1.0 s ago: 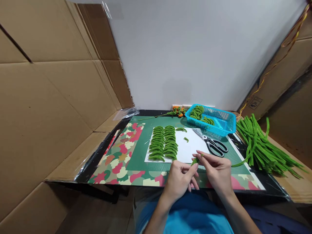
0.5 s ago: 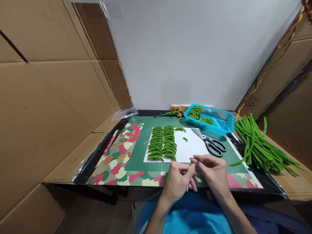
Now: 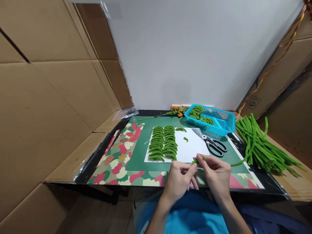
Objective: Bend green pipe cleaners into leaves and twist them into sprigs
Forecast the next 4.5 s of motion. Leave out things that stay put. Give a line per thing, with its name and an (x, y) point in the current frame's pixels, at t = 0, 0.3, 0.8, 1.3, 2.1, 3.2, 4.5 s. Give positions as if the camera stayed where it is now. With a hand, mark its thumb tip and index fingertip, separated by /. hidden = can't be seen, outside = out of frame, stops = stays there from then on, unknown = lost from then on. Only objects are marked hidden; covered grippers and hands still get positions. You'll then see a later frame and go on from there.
green pipe cleaner leaf: (196, 161) (197, 160) (196, 160) (197, 161) (197, 158) (185, 134) (184, 135)
left hand: (199, 163)/(199, 184) (199, 164)/(201, 179) (199, 162)/(197, 182) (192, 159)/(190, 177) (195, 160)/(190, 170) (191, 160)/(194, 167) (194, 162)/(198, 168)
right hand: (197, 157)/(196, 156) (201, 153)/(198, 153) (198, 157)/(197, 155) (195, 161)/(195, 160) (196, 155)/(196, 155) (189, 135)/(187, 136) (188, 136)/(186, 138)

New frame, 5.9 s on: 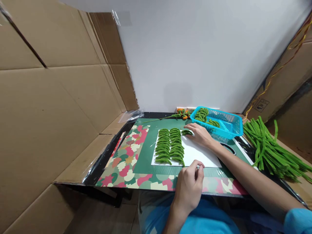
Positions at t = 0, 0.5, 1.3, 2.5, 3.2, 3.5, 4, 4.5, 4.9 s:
green pipe cleaner: (263, 148) (263, 148) (263, 148) (263, 148) (263, 148) (273, 149) outside (256, 136) (222, 132)
left hand: (202, 165)/(207, 171) (202, 166)/(208, 172) (202, 166)/(207, 171) (205, 162)/(204, 165) (205, 162)/(204, 167) (205, 163)/(204, 167) (208, 163)/(207, 166) (210, 165)/(209, 163) (210, 164)/(207, 172)
right hand: (187, 134)/(183, 128) (186, 134)/(182, 130) (186, 131)/(186, 132) (229, 116)/(227, 116) (254, 117)/(253, 117) (257, 120)/(255, 126) (267, 106)/(255, 105) (226, 113)/(231, 104) (221, 115)/(221, 111)

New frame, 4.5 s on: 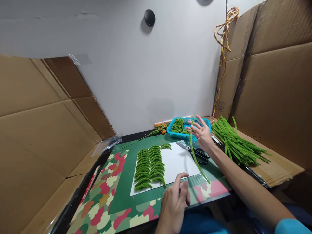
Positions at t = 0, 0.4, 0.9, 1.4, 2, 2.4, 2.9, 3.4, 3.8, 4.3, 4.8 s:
green pipe cleaner: (193, 151) (182, 148) (188, 147) (178, 142) (177, 149) (178, 149) (175, 153) (176, 151) (180, 146) (182, 146) (183, 149)
left hand: (187, 180)/(190, 177) (188, 179)/(189, 188) (180, 174)/(182, 185) (179, 174)/(182, 185) (184, 179)/(183, 194) (182, 179)/(182, 193) (179, 176)/(183, 185) (181, 176)/(185, 178) (179, 174)/(181, 176) (180, 174)/(179, 178) (182, 176)/(181, 180)
right hand: (191, 126)/(195, 115) (187, 128)/(188, 123) (179, 145)/(174, 138) (177, 147)/(170, 143) (178, 147)/(172, 147) (180, 146)/(172, 144) (179, 149)/(170, 150) (181, 147)/(171, 148) (182, 144)/(174, 139) (185, 143)/(178, 145) (184, 145)/(180, 149)

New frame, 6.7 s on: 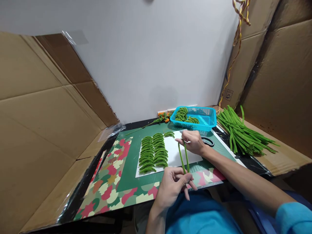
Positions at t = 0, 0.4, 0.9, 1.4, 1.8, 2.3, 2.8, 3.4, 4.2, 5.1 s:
green pipe cleaner: (182, 143) (182, 142) (185, 140) (179, 136) (181, 138) (183, 141) (187, 155) (188, 156) (183, 168) (180, 171)
black-handled scissors: (206, 141) (206, 141) (206, 141) (206, 141) (206, 141) (206, 141) (206, 141) (206, 141) (196, 145) (204, 146)
left hand: (193, 173)/(193, 183) (195, 175)/(193, 186) (193, 169)/(193, 180) (192, 163)/(195, 170) (198, 167)/(200, 174) (200, 167)/(198, 175) (192, 157)/(197, 160) (194, 159)/(198, 166) (183, 156)/(190, 156) (178, 159)/(184, 166)
right hand: (177, 140)/(185, 144) (177, 138)/(182, 147) (179, 136)/(185, 143) (183, 128)/(170, 142) (181, 132)/(176, 140) (180, 134)/(179, 140) (178, 137)/(177, 144) (177, 137)/(177, 146) (191, 138)/(193, 141) (210, 148)/(204, 140)

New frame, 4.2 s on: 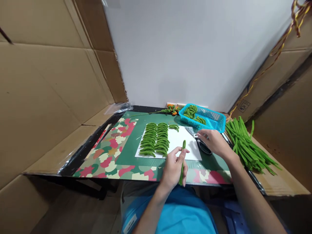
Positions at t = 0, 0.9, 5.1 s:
green pipe cleaner: (183, 159) (180, 161) (194, 172)
black-handled scissors: (200, 142) (208, 145) (199, 185)
left hand: (187, 148)/(190, 151) (181, 149)/(184, 158) (196, 168)/(188, 180)
right hand: (196, 134)/(196, 138) (212, 148)/(209, 139) (213, 205)/(191, 204)

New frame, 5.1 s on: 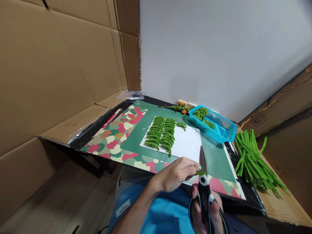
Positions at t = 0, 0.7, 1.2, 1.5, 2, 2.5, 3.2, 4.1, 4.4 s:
green pipe cleaner: (199, 173) (194, 147) (199, 132) (189, 123) (188, 125) (191, 124) (200, 123) (195, 116) (195, 118)
black-handled scissors: (204, 187) (213, 150) (228, 145) stops
left hand: (201, 170)/(190, 180) (205, 135)/(200, 141) (198, 132)/(197, 135) (189, 123)/(187, 128) (182, 125)/(183, 130) (188, 125)/(185, 130) (195, 129)/(188, 134) (186, 112)/(179, 118) (188, 113)/(180, 119)
right hand: (215, 211)/(190, 203) (211, 151)/(209, 144) (203, 135)/(201, 132) (192, 123)/(189, 124) (192, 125)/(187, 127) (195, 121)/(191, 125) (214, 114)/(209, 119) (208, 117)/(207, 123) (207, 119)/(206, 123)

